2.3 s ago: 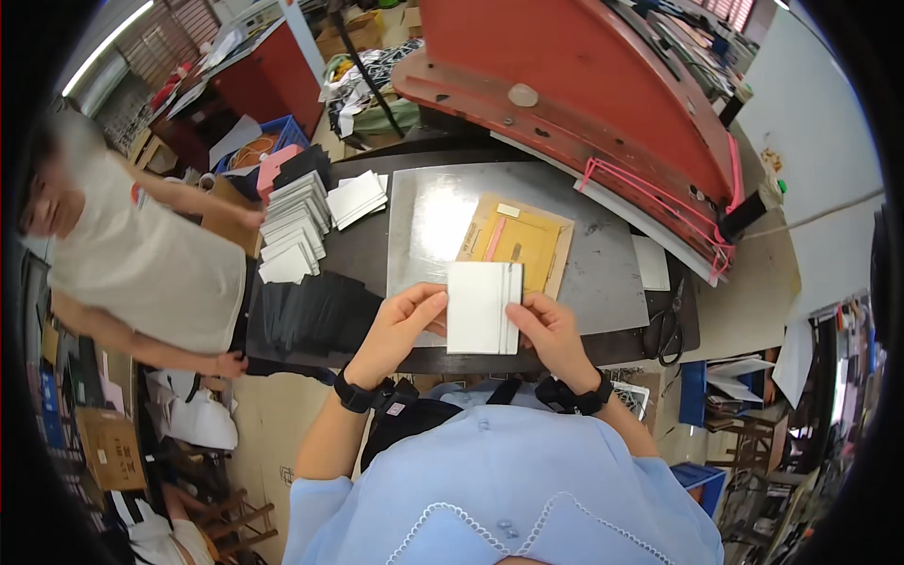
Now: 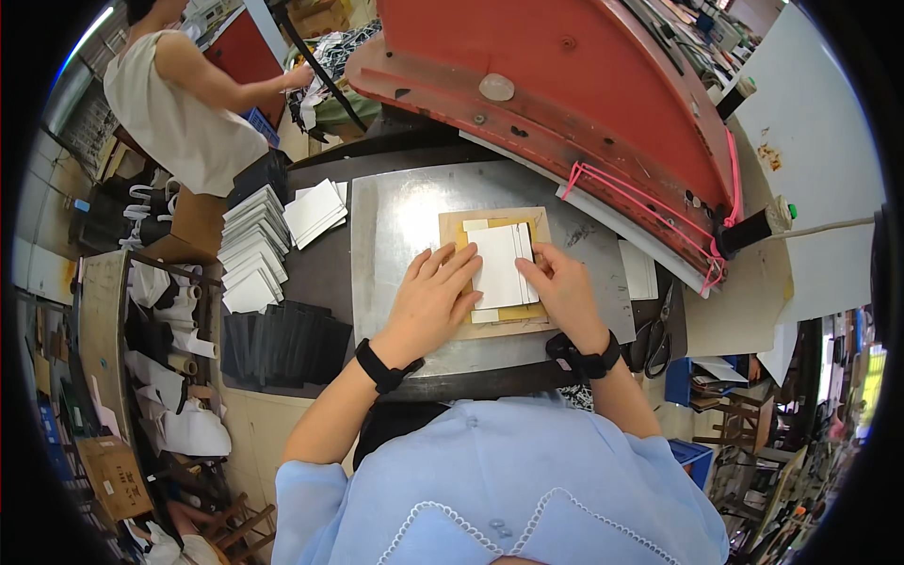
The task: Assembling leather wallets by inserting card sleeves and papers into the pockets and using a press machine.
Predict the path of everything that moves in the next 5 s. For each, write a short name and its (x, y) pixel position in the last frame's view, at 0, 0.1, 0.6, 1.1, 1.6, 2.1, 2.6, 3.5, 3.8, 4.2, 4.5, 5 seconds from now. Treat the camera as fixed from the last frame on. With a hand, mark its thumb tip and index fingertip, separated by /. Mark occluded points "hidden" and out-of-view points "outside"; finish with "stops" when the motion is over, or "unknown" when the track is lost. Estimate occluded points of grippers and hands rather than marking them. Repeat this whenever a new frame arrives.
left hand: (475, 297)/(476, 261) (473, 298)/(474, 262) (468, 282)/(475, 257) (474, 291)/(474, 260) (473, 295)/(474, 259) (479, 297)/(480, 262) (494, 292)/(485, 263) (480, 296)/(488, 252) (481, 297)/(490, 257) (481, 302)/(488, 256) stops
right hand: (522, 266)/(529, 252) (524, 268)/(532, 245) (526, 268)/(531, 245) (525, 269)/(532, 244) (524, 271)/(532, 244) (524, 275)/(533, 248) (525, 276)/(533, 247) (519, 274)/(526, 247) (520, 274)/(528, 246) (523, 275)/(529, 247) (518, 275)/(503, 246) (496, 294)/(491, 252)

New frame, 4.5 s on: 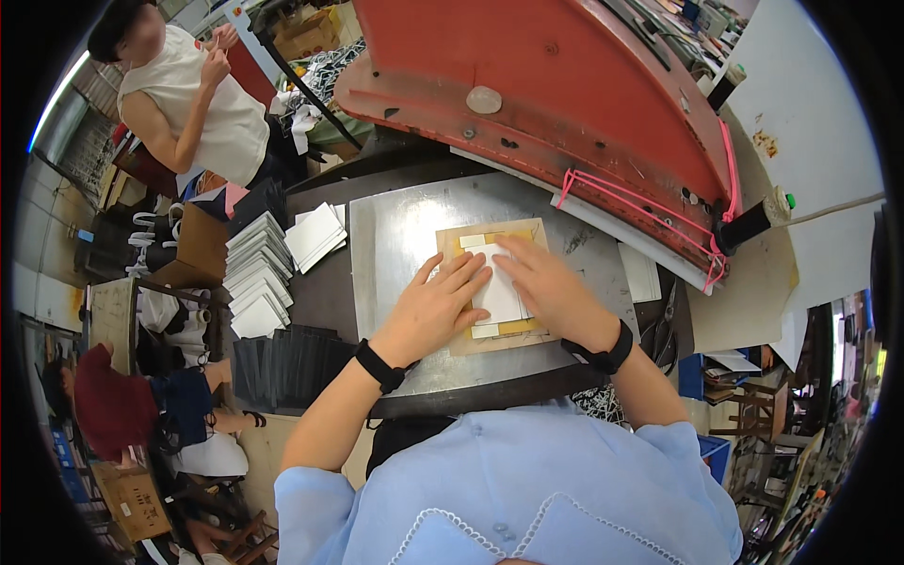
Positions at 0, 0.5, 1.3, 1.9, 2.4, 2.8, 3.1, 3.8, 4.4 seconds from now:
red press swing head with handles: (565, 92) (565, 92) (565, 92) (565, 92) (565, 92) (565, 92) (558, 81) (550, 58) (528, 154)
left hand: (483, 316)/(487, 270) (481, 320)/(483, 270) (476, 313)/(472, 269) (477, 314)/(483, 281) (481, 315)/(484, 280) (477, 313)/(482, 281) (474, 309)/(477, 268) (477, 414)/(481, 394) (619, 485)/(617, 348)
right hand: (518, 287)/(501, 259) (498, 307)/(489, 266) (521, 296)/(524, 267) (508, 293)/(498, 266) (519, 326)/(504, 298) (517, 341)/(503, 317) (705, 233)/(734, 211) (749, 211)/(751, 191) (804, 244)/(808, 220)

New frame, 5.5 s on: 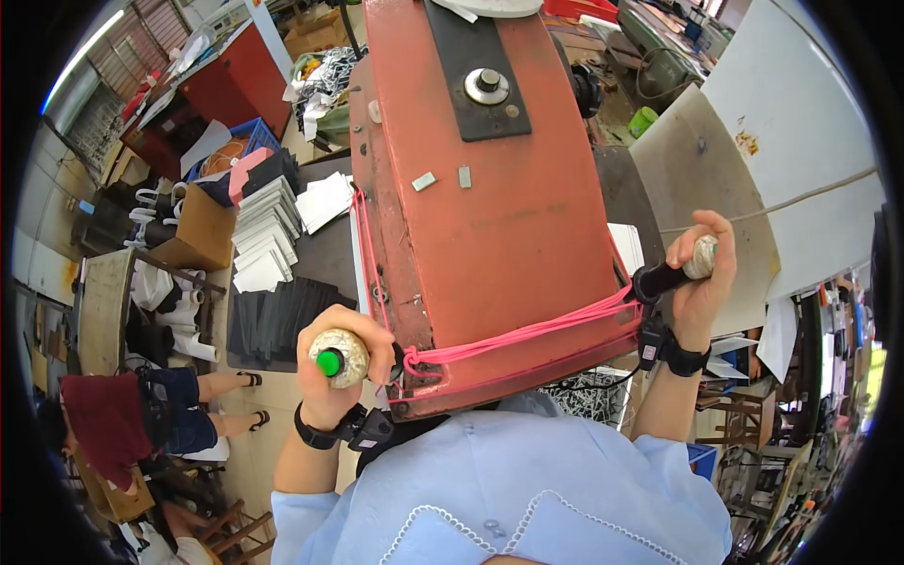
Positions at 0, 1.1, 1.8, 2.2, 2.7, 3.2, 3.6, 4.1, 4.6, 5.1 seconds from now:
black and white leather card holder: (494, 244) (494, 244) (497, 238) (559, 191) (497, 265) (496, 267) (512, 286) (451, 315) (433, 293) (406, 303)
red press swing head with handles: (487, 191) (563, 107) (562, 91) stops
thin black leather trim strip: hidden hidden hidden hidden (555, 252) (638, 325) hidden hidden hidden hidden
left hand: (293, 365)/(379, 341) (466, 288)/(463, 273) (459, 277)/(471, 268) (476, 286)/(474, 264) (463, 275)/(462, 248) (463, 277)/(456, 249) (478, 293)/(478, 261) (415, 302)/(419, 307) (370, 309)/(381, 301) (407, 312)/(374, 278)
right hand: (731, 235)/(698, 213) (738, 227)/(728, 201) (487, 280)/(490, 254) (603, 199)/(589, 200) (571, 249)/(546, 244) (661, 342)/(653, 335) (619, 352)/(615, 337) (496, 305)/(491, 303) (475, 290)/(472, 288) (452, 298)/(448, 295)

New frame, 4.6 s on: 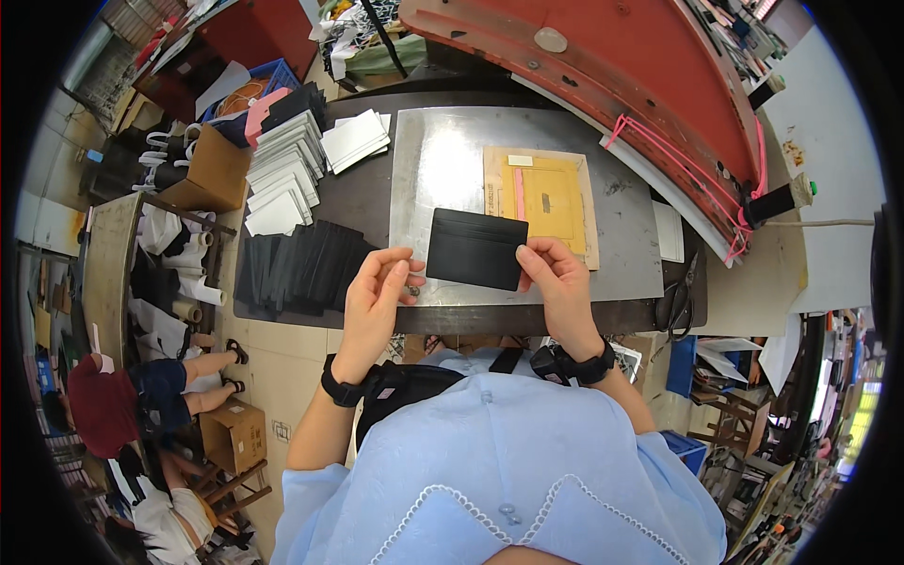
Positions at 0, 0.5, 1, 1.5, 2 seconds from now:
black and white leather card holder: (476, 250) (448, 259) (447, 262) (467, 256) (385, 285)
left hand: (402, 262)/(413, 253) (446, 270)/(410, 228) (399, 268)/(403, 242) (407, 262)/(416, 242) (384, 269)/(377, 222)
right hand: (522, 252)/(517, 249) (498, 258)/(491, 254) (477, 271)/(486, 234) (516, 264)/(507, 241) (447, 323)/(426, 293)

